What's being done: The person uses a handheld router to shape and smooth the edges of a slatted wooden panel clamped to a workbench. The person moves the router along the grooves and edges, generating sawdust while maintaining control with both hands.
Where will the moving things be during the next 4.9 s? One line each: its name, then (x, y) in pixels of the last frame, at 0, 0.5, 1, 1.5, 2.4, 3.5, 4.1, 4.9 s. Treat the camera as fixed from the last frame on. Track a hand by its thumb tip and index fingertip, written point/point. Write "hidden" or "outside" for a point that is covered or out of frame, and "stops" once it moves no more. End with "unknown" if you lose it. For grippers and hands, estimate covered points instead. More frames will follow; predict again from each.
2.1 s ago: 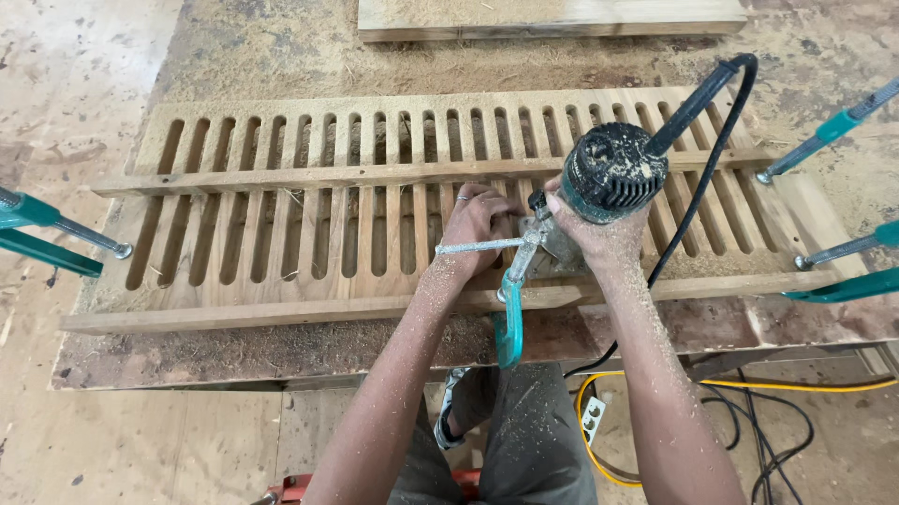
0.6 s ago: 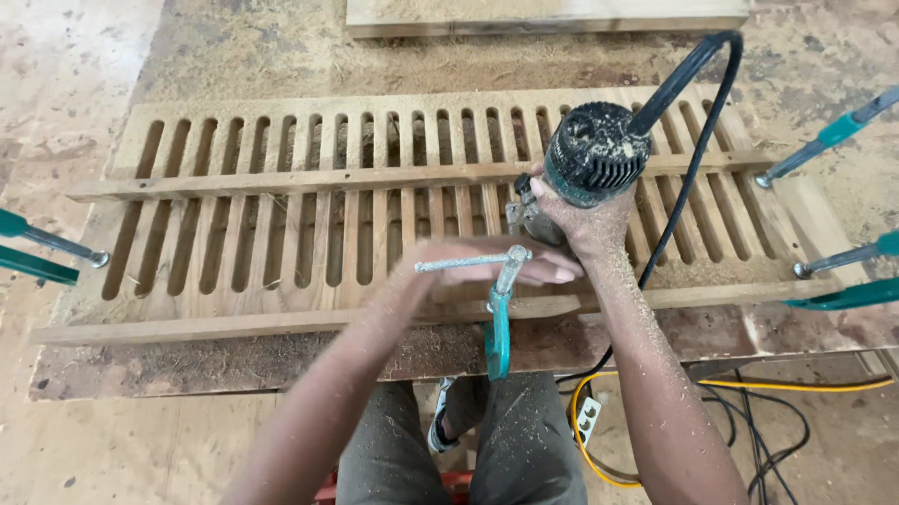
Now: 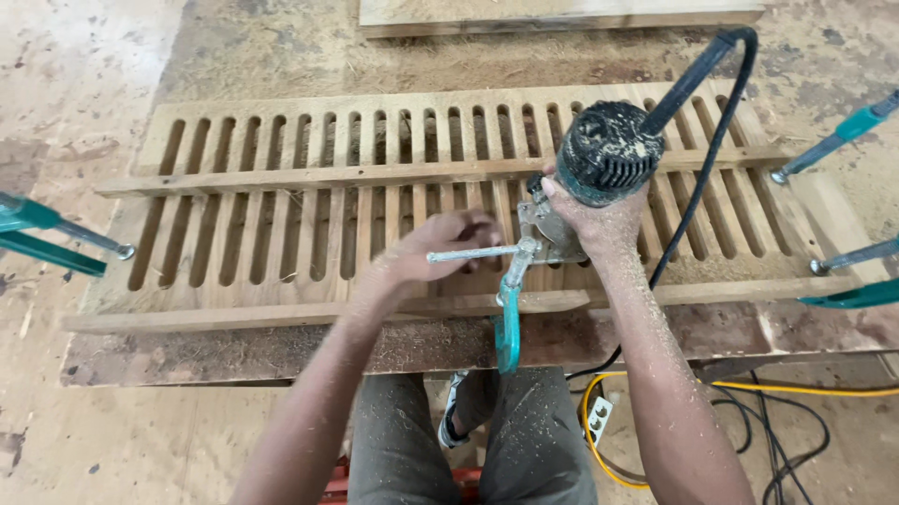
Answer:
teal and black handheld trim router: (593, 175) (597, 192) (599, 202) (601, 207) (604, 211) (600, 211) (595, 192) (589, 164)
left hand: (508, 251)/(501, 264) (518, 238)/(523, 228) (521, 243)/(524, 223) (527, 247)/(531, 231) (527, 256)/(530, 231) (515, 251)/(518, 231) (510, 253)/(509, 225) (515, 258)/(519, 204)
right hand: (525, 179)/(569, 150) (537, 197)/(553, 180) (544, 211)/(556, 197) (545, 216)/(556, 203) (539, 219)/(568, 201) (539, 214)/(585, 185) (534, 193)/(568, 168) (541, 169)/(605, 127)

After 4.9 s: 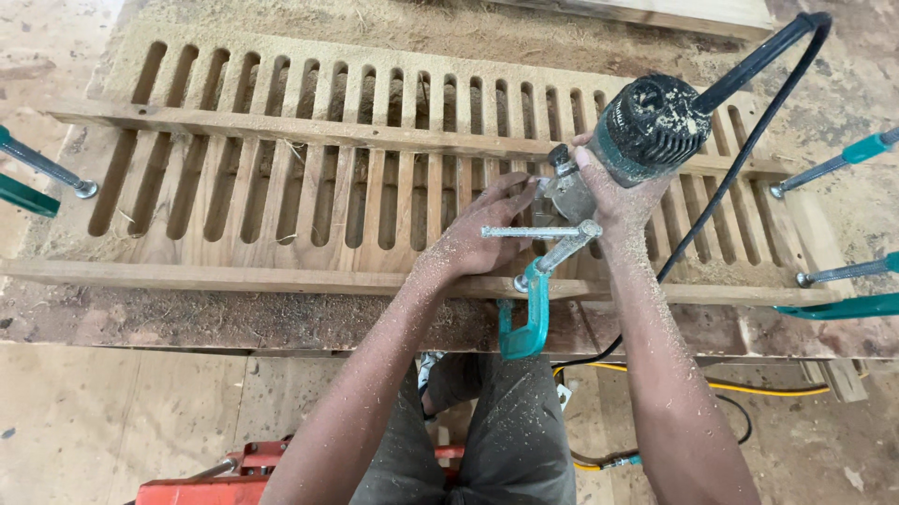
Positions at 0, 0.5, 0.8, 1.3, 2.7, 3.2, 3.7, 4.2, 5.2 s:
teal and black handheld trim router: (627, 151) (624, 139) (624, 134) (621, 129) (629, 148) (634, 175) (638, 195) (639, 201) (630, 191)
left hand: (536, 240)/(544, 185) (533, 243)/(539, 189) (534, 246)/(540, 187) (531, 247)/(539, 188) (539, 236)/(545, 184) (538, 232)/(548, 190) (537, 234)/(543, 209) (541, 234)/(544, 216) (530, 230)/(534, 207)
right hand: (573, 151)/(651, 115) (572, 139)/(628, 104) (572, 131)/(602, 111) (569, 126)/(629, 99) (577, 149)/(605, 135) (568, 170)/(610, 145) (580, 194)/(597, 180) (573, 202)/(606, 183) (557, 182)/(627, 161)

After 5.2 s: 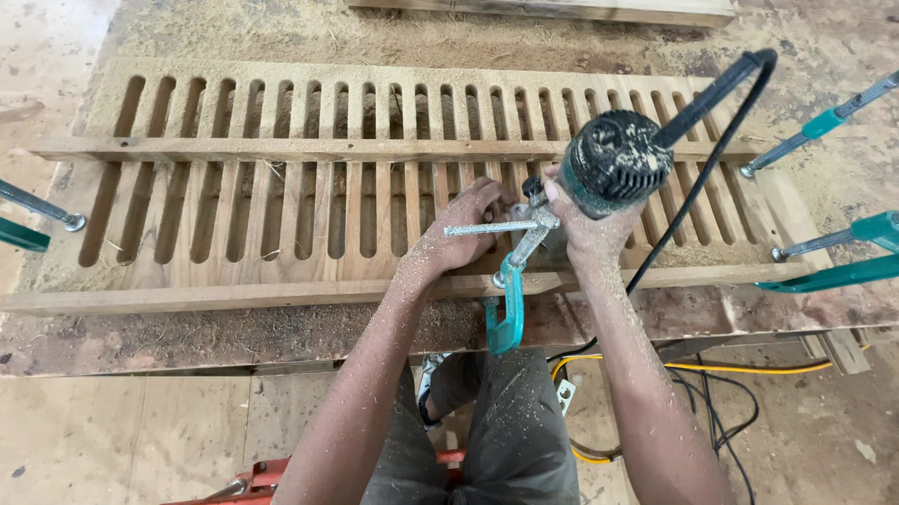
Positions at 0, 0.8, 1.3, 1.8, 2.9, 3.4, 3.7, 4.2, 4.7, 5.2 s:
teal and black handheld trim router: (596, 182) (586, 142) (580, 128) (581, 125) (589, 134) (596, 169) (595, 160) (582, 121) (570, 106) (577, 100)
left hand: (506, 228)/(508, 206) (506, 234)/(512, 182) (509, 238)/(515, 180) (511, 229)/(510, 177) (514, 236)/(523, 185) (509, 251)/(520, 213) (510, 251)/(526, 212) (518, 239)/(524, 205) (519, 221)/(525, 208) (556, 212)/(536, 203)
right hand: (524, 180)/(588, 154) (530, 141)/(567, 121) (530, 127)/(549, 116) (529, 125)/(567, 101) (537, 143)/(577, 119) (538, 171)/(589, 140) (530, 173)/(565, 142) (543, 116)/(562, 102) (534, 109)/(518, 104) (538, 95)/(532, 101)

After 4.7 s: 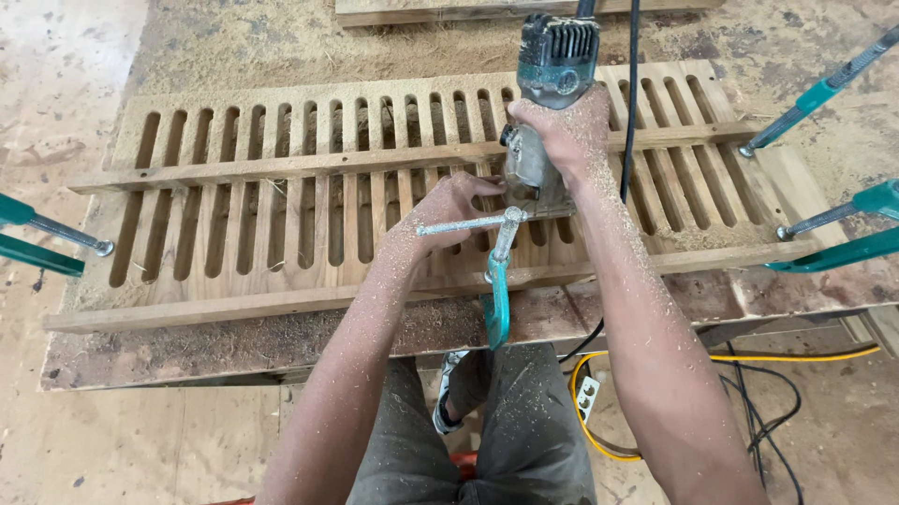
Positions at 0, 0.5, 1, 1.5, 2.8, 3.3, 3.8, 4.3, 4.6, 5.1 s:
teal and black handheld trim router: (551, 101) (554, 95) (571, 97) (585, 110) (600, 144) (598, 136) (596, 128) (593, 122) stops
left hand: (508, 216)/(515, 204) (535, 205)/(522, 197) (550, 205)/(528, 191) (554, 223)/(535, 196) (541, 244)/(534, 198) (539, 231)/(532, 187) (509, 224)/(530, 188) (505, 221)/(527, 183) (513, 220)/(523, 180) (531, 213)/(527, 176)
right hand: (517, 107)/(504, 104) (519, 94)/(517, 100) (530, 107)/(530, 123) (535, 137)/(553, 117) (546, 153)/(572, 135) (544, 144)/(571, 120) (543, 135)/(561, 120) (544, 130)/(569, 105) (531, 152)/(586, 103) (550, 131)/(599, 93)

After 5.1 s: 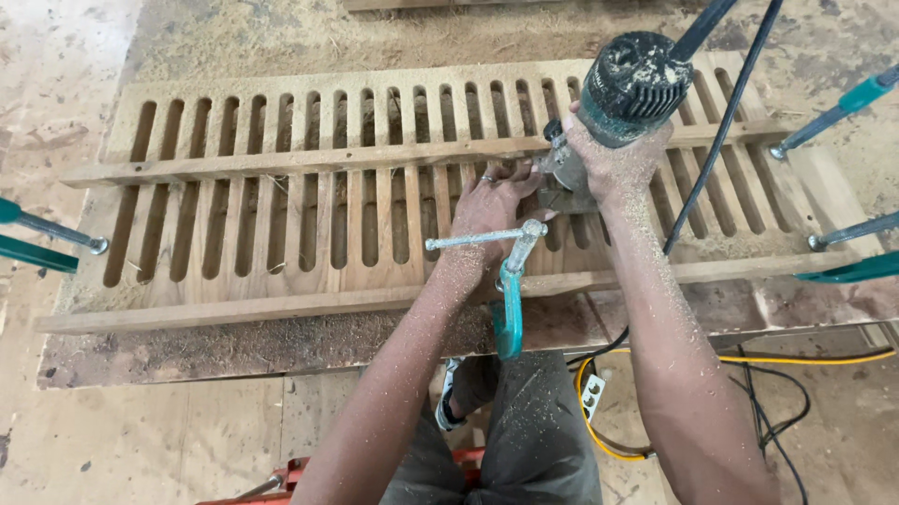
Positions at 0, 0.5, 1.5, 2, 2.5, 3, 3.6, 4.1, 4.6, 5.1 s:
teal and black handheld trim router: (614, 115) (616, 115) (612, 122) (618, 135) (627, 154) (639, 175) (639, 140) (633, 141) (633, 145) (644, 167)
left hand: (545, 216)/(541, 176) (548, 216)/(543, 172) (565, 213)/(551, 170) (563, 198)/(554, 164) (559, 193)/(553, 176) (565, 195)/(556, 191) (521, 348)/(543, 358) (644, 326)/(637, 283) (596, 302)/(556, 239) (602, 308)/(557, 231)
right hand: (568, 128)/(622, 88) (559, 141)/(602, 91) (577, 150)/(609, 101) (570, 142)/(601, 124) (575, 161)/(618, 135) (574, 189)/(602, 163) (583, 150)/(654, 106) (567, 147)/(626, 102) (575, 156)/(650, 112) (583, 170)/(616, 145)

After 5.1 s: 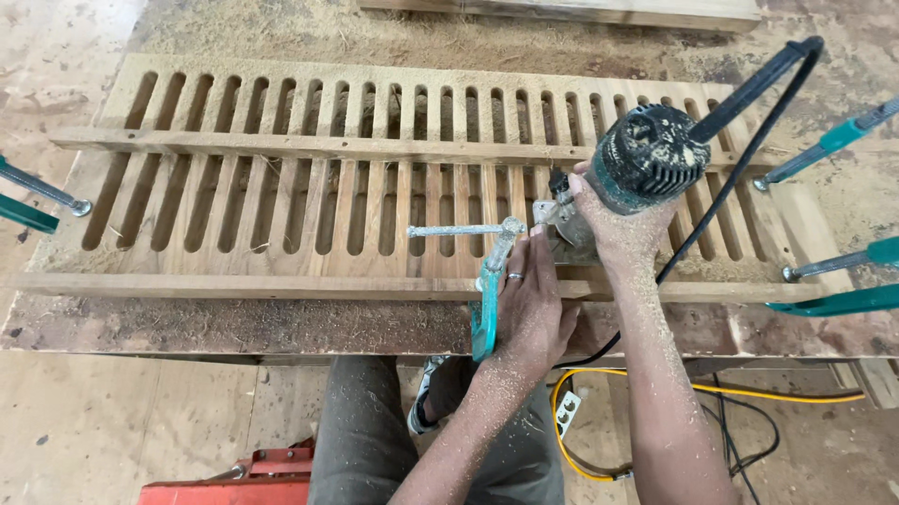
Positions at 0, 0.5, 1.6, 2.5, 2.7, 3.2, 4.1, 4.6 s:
teal and black handheld trim router: (624, 178) (630, 190) (632, 200) (628, 200) (630, 199) (632, 186) (625, 153) (618, 138)
left hand: (573, 314)/(536, 233) (576, 313)/(539, 232) (579, 312)/(534, 227) (572, 310)/(530, 238) (573, 307)/(532, 238) (570, 298)/(537, 246) (564, 278)/(552, 251) (552, 292)/(547, 247)
right hand: (565, 176)/(599, 154) (556, 188)/(609, 166) (555, 203)/(624, 179) (568, 205)/(633, 173) (570, 202)/(619, 172) (571, 188)/(609, 162) (554, 156)/(627, 122) (566, 137)/(643, 102)

